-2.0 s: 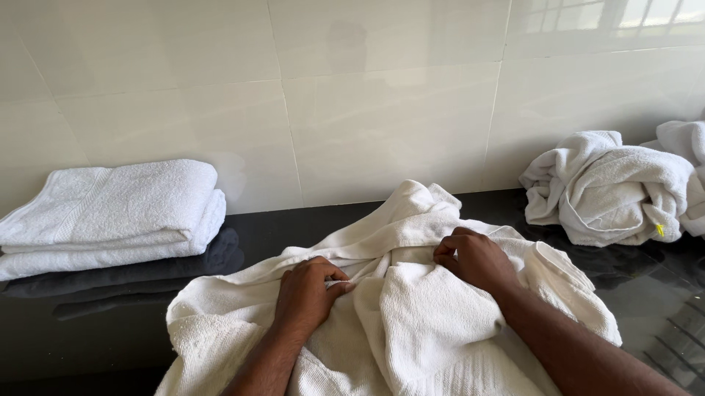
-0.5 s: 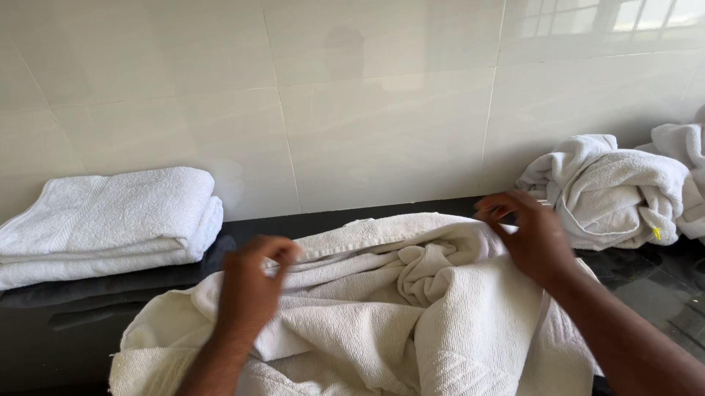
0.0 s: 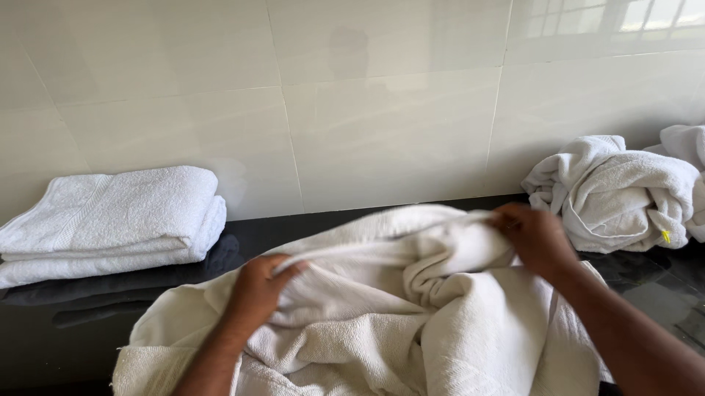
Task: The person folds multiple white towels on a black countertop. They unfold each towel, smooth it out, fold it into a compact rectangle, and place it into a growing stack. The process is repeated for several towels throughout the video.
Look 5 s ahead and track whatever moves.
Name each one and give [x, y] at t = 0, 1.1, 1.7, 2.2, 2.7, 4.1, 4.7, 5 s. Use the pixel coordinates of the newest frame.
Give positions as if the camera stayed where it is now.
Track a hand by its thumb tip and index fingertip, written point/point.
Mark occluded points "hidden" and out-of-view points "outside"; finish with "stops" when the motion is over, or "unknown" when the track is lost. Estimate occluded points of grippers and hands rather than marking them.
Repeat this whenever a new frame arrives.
off-white towel: [380, 303] [381, 307] [378, 307] [371, 302] [356, 297] [375, 271] [372, 288] [371, 289]
left hand: [306, 265]/[301, 268] [345, 276]/[346, 270] [246, 258]/[216, 262] [332, 264]/[314, 257] [241, 266]/[254, 262] [272, 249]/[257, 266] [295, 268]/[256, 288] [356, 351]/[349, 361]
right hand: [494, 224]/[493, 220] [461, 292]/[449, 270] [492, 271]/[512, 225] [419, 280]/[419, 252] [455, 265]/[433, 261] [423, 253]/[444, 225] [445, 258]/[473, 247] [431, 298]/[428, 222]

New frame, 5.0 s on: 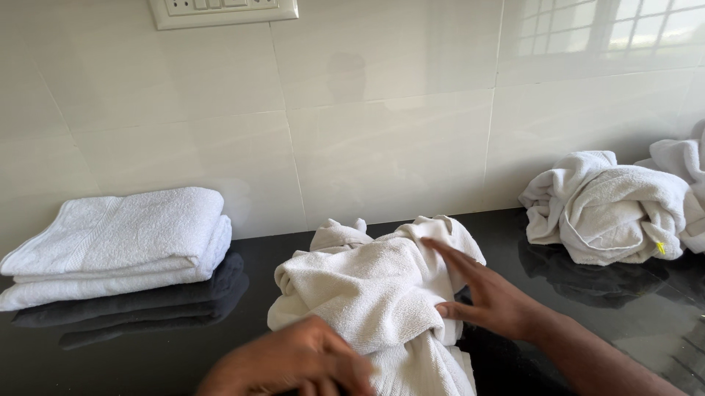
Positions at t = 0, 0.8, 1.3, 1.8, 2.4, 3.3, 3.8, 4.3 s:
off-white towel: [374, 303] [367, 297] [375, 290] [345, 275] [374, 295] [446, 245] [358, 288] [370, 288]
left hand: [360, 365]/[354, 375] [260, 275]/[239, 296] [355, 289]/[295, 277] [347, 293]/[304, 256] [311, 303]/[326, 281] [415, 350]/[390, 302] [316, 279]/[294, 291] [307, 265]/[286, 254]
right hand: [433, 311]/[429, 236] [412, 297]/[422, 268] [404, 300]/[428, 273] [393, 345]/[382, 298] [432, 262]/[419, 269] [520, 233]/[503, 229] [436, 283]/[447, 308] [433, 285]/[462, 251]

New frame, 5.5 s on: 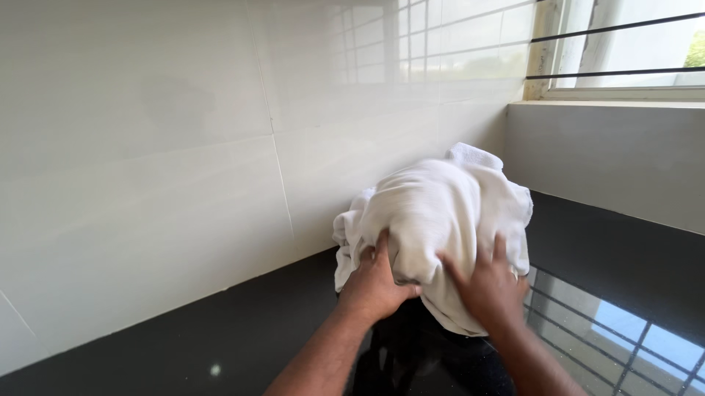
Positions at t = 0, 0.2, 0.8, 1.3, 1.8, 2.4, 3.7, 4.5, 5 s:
off-white towel: [435, 236] [447, 223] [446, 225] [449, 240] stops
left hand: [427, 286]/[389, 220] [420, 243]/[414, 211] [455, 291]/[459, 244] [371, 302]/[360, 250] outside outside outside outside outside
right hand: [445, 247]/[483, 230] [454, 256]/[507, 230] [453, 271]/[475, 221] [412, 282]/[424, 231] [243, 378]/[240, 340] outside outside/[91, 384] outside outside/[171, 386]

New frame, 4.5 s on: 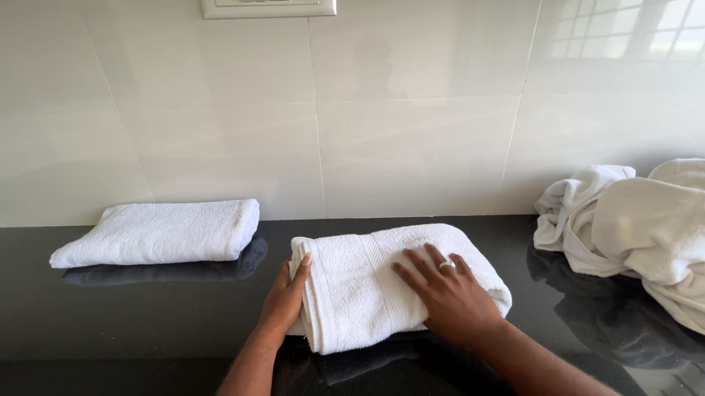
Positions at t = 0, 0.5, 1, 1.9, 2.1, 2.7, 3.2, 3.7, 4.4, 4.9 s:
white towel with yellow tag: [397, 284] [390, 275] [400, 276] [414, 250] [398, 269] [374, 295] [375, 302] [388, 321] [394, 323] [400, 304]
left hand: [306, 258]/[294, 259] [283, 256]/[285, 260] [291, 255]/[301, 262] [294, 260]/[269, 238] [220, 278]/[207, 256] [221, 271]/[206, 261] [211, 254]/[238, 248] [319, 305]/[324, 296] [273, 341]/[279, 320] [252, 243]/[237, 236]
right hand: [429, 308]/[397, 262] [419, 292]/[400, 253] [386, 307]/[362, 256] [489, 217]/[486, 208] [550, 210]/[560, 205] [486, 265]/[504, 263] [454, 278]/[475, 214] [508, 337]/[460, 296] [497, 285]/[497, 269] [531, 220]/[540, 208]

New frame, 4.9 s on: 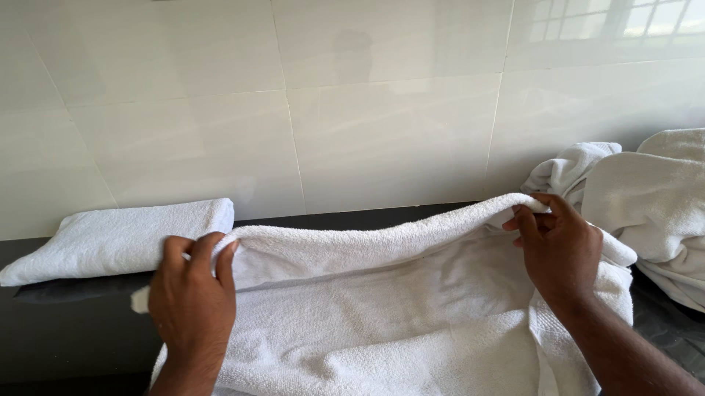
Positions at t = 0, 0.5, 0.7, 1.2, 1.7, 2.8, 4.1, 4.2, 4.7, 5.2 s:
white towel with yellow tag: [391, 303] [390, 290] [389, 299] [389, 300] [388, 302] [380, 307] [374, 310] [376, 311] [380, 281] [377, 311]
left hand: [231, 249]/[215, 242] [291, 266]/[267, 223] [306, 313]/[296, 281] [309, 310]/[301, 308] [344, 325]/[338, 308] [349, 292]/[351, 276] [328, 279]/[327, 285] [323, 275]/[324, 281] [203, 250]/[205, 246] [298, 272]/[277, 230]
right hand: [519, 208]/[528, 195] [463, 264]/[482, 198] [457, 284]/[455, 247] [460, 271]/[464, 270] [465, 276]/[468, 274] [460, 250]/[454, 244] [448, 295]/[463, 272] [450, 297]/[458, 277] [604, 211]/[609, 208] [427, 288]/[430, 248]

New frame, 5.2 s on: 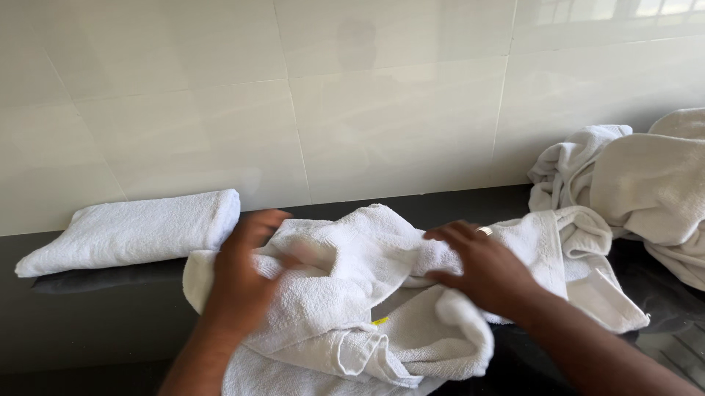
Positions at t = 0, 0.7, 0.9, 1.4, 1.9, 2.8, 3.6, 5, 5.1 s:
white towel with yellow tag: [380, 297] [403, 284] [408, 290] [405, 290] [399, 287] [395, 300] [382, 293] [411, 278] [407, 279]
left hand: [300, 258]/[279, 217] [190, 247]/[169, 228] [198, 234]/[183, 214] [394, 290]/[376, 242] [321, 246]/[319, 249] [331, 323]/[319, 285] [308, 317]/[263, 231] [291, 246]/[265, 237] [297, 250]/[277, 239]
right hand: [431, 275]/[434, 235] [549, 212]/[546, 185] [511, 229]/[500, 191] [411, 275]/[404, 242] [469, 233]/[456, 221] [482, 288]/[478, 259] [473, 291]/[468, 233] [499, 253]/[501, 233] [487, 266]/[493, 262]

